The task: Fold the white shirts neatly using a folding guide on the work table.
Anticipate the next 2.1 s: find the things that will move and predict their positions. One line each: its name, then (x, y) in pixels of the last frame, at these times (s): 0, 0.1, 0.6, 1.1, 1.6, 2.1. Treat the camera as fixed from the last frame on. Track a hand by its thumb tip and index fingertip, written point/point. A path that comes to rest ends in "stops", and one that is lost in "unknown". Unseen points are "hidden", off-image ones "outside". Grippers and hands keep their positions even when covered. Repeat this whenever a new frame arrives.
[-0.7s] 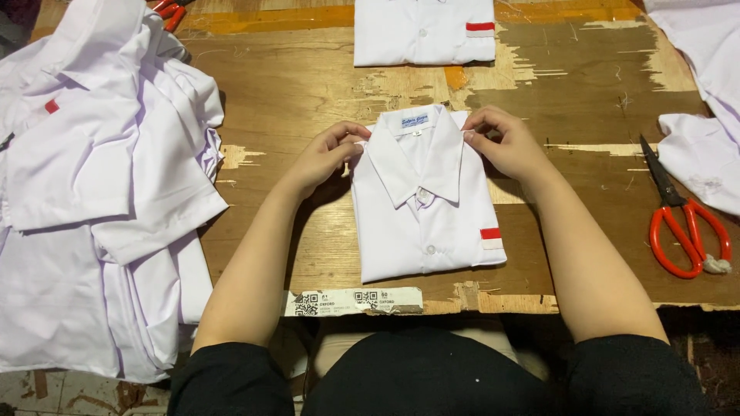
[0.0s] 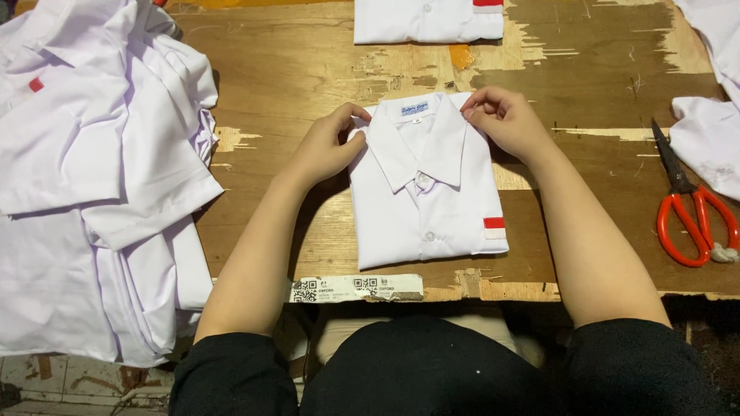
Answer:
folded white shirt with red flag patch: (425, 184) (425, 184) (423, 196) stops
left hand: (360, 138)/(368, 122) (359, 138)/(365, 121) (354, 166)/(354, 169) (352, 171)/(355, 160) (348, 165)/(348, 159) (347, 153)/(345, 154)
right hand: (471, 116)/(468, 107) (470, 117)/(467, 108) (486, 148)/(482, 154) (484, 165)/(484, 138) (478, 156)/(478, 140) (470, 139)/(470, 137)

